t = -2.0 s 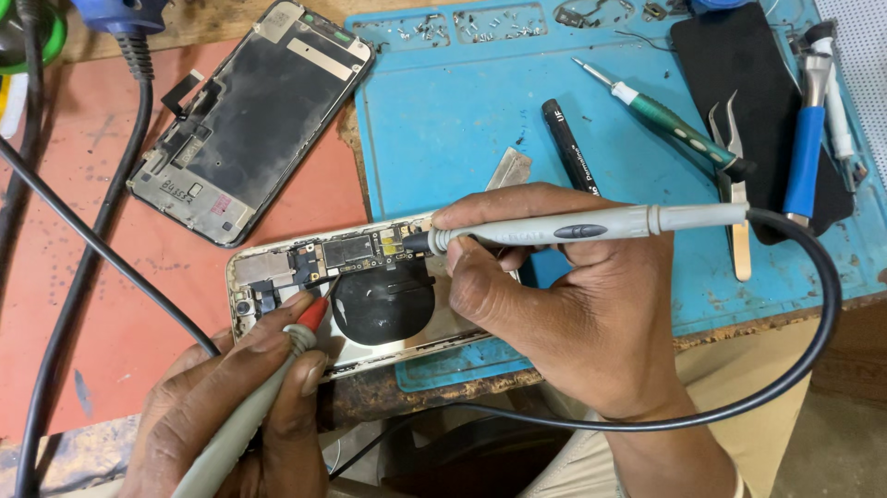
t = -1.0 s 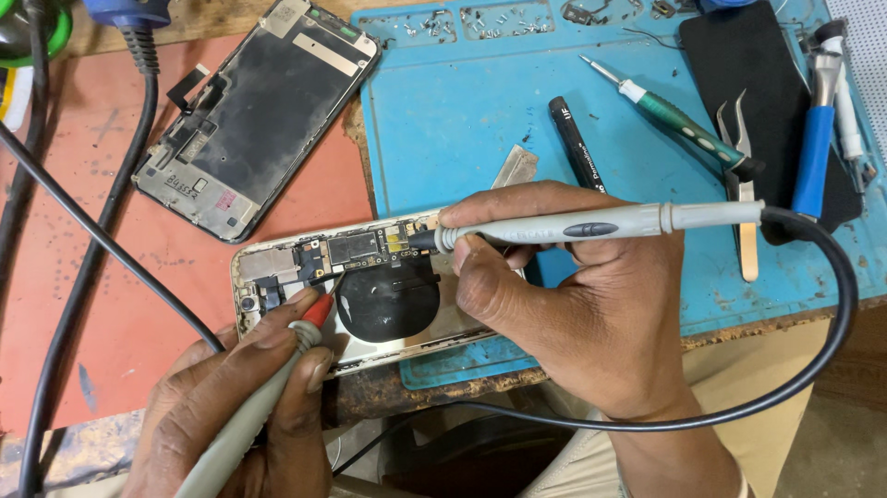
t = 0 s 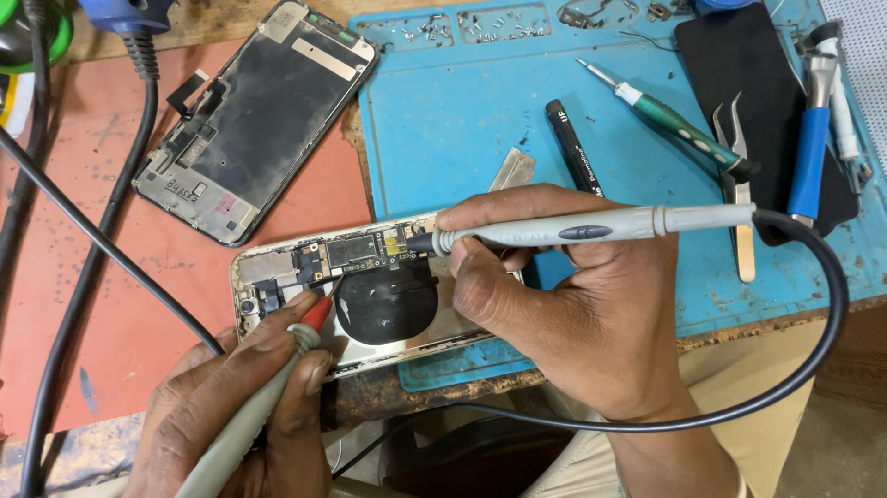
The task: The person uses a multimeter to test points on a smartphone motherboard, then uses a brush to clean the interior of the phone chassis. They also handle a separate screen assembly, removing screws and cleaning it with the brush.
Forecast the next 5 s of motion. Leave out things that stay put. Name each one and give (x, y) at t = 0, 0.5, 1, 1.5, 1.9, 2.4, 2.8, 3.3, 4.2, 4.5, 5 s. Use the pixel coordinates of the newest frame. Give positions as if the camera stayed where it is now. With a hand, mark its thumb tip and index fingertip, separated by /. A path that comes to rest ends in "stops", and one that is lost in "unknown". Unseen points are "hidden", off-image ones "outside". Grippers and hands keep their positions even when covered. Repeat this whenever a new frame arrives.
grey multimeter probe with black tip: (574, 230) (554, 201) (567, 223) (642, 287) (647, 296) (643, 290) (643, 294) (641, 293) (644, 298) (641, 304) (637, 308)
grey multimeter probe with red tip: (251, 415) (227, 391) (234, 416) (338, 450) (340, 460) (337, 453) (336, 456) (333, 456) (334, 458) (331, 463) (325, 470)
left hand: (315, 347)/(290, 336) (290, 324)/(250, 307) (302, 343)/(291, 322) (381, 379)/(366, 358) (382, 381)/(366, 360) (378, 377)/(363, 356) (375, 375)/(359, 357) (375, 378)/(360, 361) (375, 379)/(356, 362) (373, 383)/(355, 366) (369, 392)/(350, 375)
right hand: (450, 266)/(456, 225) (424, 244)/(433, 199) (428, 257)/(437, 209) (524, 330)/(523, 272) (529, 336)/(527, 278) (525, 332)/(524, 275) (527, 334)/(525, 276) (525, 334)/(524, 277) (525, 336)/(526, 282) (522, 343)/(521, 288) (515, 347)/(516, 292)

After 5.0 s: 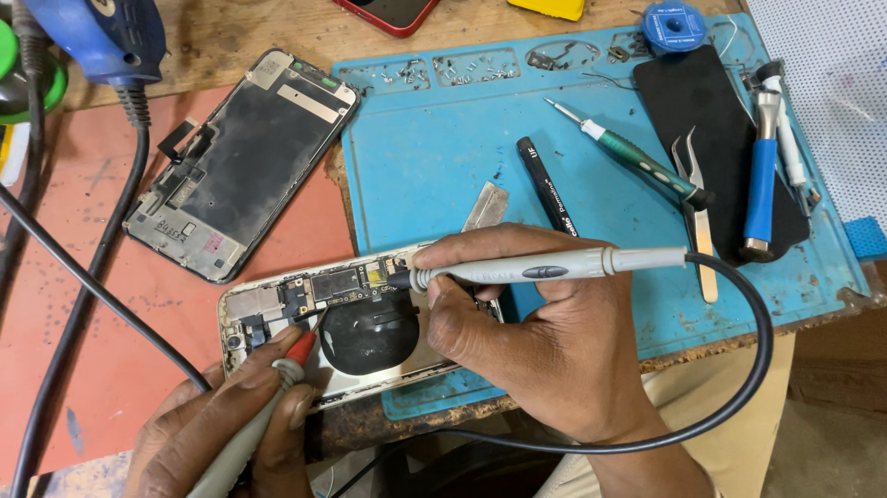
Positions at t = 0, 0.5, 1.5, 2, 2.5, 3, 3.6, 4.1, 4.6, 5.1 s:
grey multimeter probe with black tip: (534, 268) (541, 273) (535, 275) (536, 272) (535, 286) (535, 287) stops
left hand: (295, 366)/(274, 350) (293, 368)/(272, 352) (295, 373)/(274, 357) (297, 371)/(275, 355) (296, 376)/(275, 360) (296, 380)/(274, 364) (295, 382)/(269, 366) stops
right hand: (421, 309)/(424, 259) (438, 296)/(435, 242) (423, 322)/(426, 260) (425, 317)/(424, 256) (419, 334)/(426, 275) (421, 334)/(424, 274) (421, 336)/(424, 273) (420, 337)/(424, 274) (417, 342)/(421, 281) (419, 334)/(422, 279)

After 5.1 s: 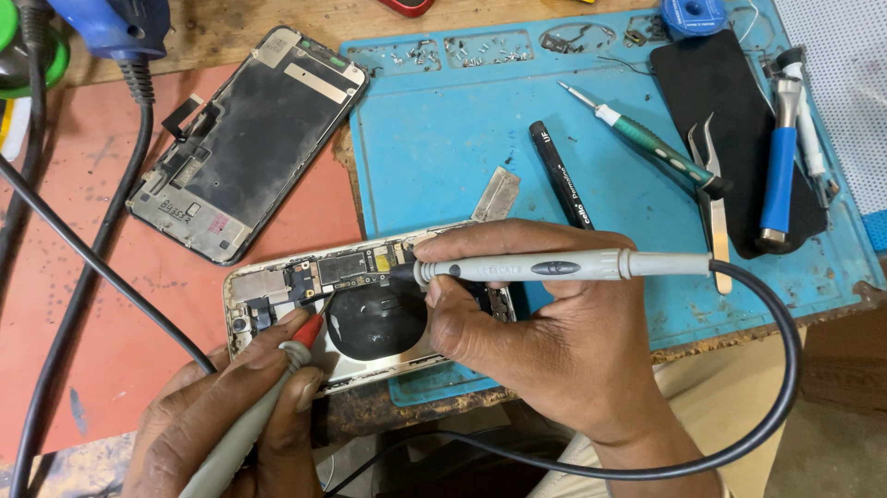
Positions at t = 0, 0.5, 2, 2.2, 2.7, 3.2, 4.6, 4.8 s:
grey multimeter probe with black tip: (543, 267) (545, 265) (543, 325) (546, 327) (559, 331) (568, 310) (582, 266) (585, 265)
right hand: (423, 308)/(428, 252) (425, 312)/(430, 248) (442, 334)/(449, 273) (437, 340)/(445, 276) (439, 311)/(440, 280) (442, 298)/(452, 250) (454, 286)/(465, 251) (457, 282)/(468, 245)

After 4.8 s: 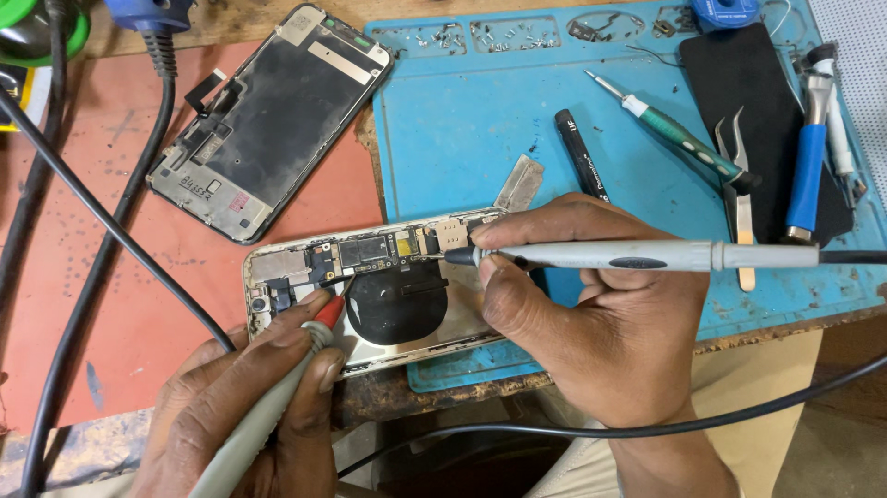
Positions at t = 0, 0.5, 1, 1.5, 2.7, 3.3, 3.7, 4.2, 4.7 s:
grey multimeter probe with black tip: (619, 256) (623, 256) (621, 261) (619, 260) (625, 253) (621, 254) (620, 258) (689, 244) (707, 263)
right hand: (484, 269)/(496, 232) (485, 269)/(501, 238) (481, 269)/(496, 247) (480, 272)/(495, 250) (487, 267)/(498, 233) (486, 269)/(494, 233) (479, 271)/(493, 242) (556, 250)/(553, 238) (646, 284)/(621, 272)

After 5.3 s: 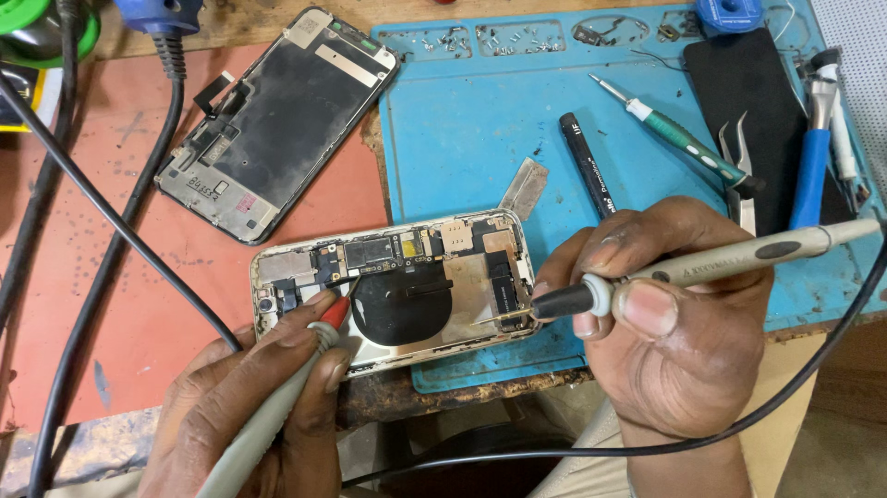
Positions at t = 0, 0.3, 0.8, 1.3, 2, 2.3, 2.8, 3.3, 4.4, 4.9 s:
grey multimeter probe with black tip: (714, 264) (727, 273) (674, 327) (668, 358) (683, 378) (696, 380) (651, 399) (640, 407) (600, 417) (604, 414)
right hand: (636, 290)/(615, 274) (657, 261)/(643, 250) (604, 267)/(597, 222) (593, 297)/(620, 253) (597, 381)/(586, 302) (601, 344)/(619, 280) (557, 361)/(580, 314) (546, 381)/(564, 324) (508, 379)/(536, 341) (506, 397)/(535, 339)

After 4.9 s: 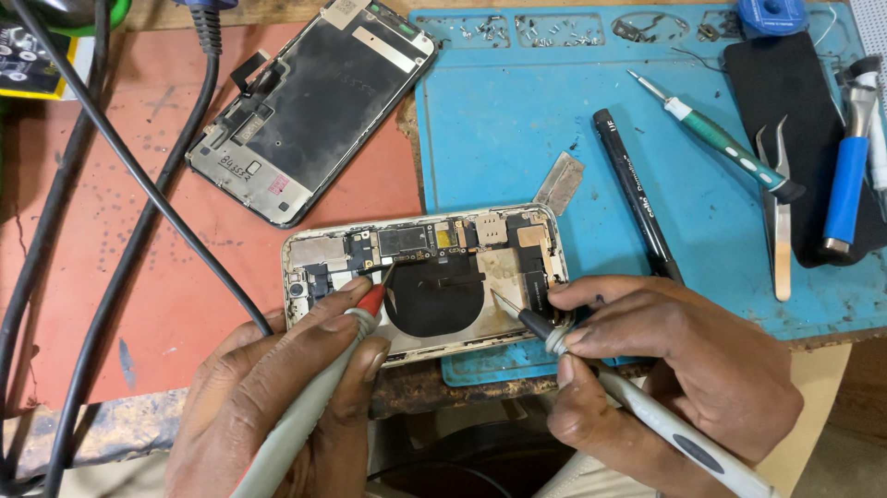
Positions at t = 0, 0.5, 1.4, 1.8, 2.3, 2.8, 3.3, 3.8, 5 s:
grey multimeter probe with black tip: (651, 414) (655, 407) (564, 392) (561, 395) (563, 396) (562, 397) (560, 397) (575, 401) (577, 403)
left hand: (372, 337)/(350, 327) (371, 329)/(348, 323) (367, 335)/(342, 321) (366, 337)/(341, 323) (370, 335)/(342, 321) (367, 340)/(343, 323) (363, 332)/(334, 314) stops
right hand: (546, 392)/(575, 334) (559, 350)/(586, 310) (487, 325)/(519, 301) (479, 330)/(514, 303) (481, 326)/(516, 298) (482, 322)/(514, 302) (482, 326)/(515, 303) (490, 341)/(539, 312) (488, 341)/(538, 312)

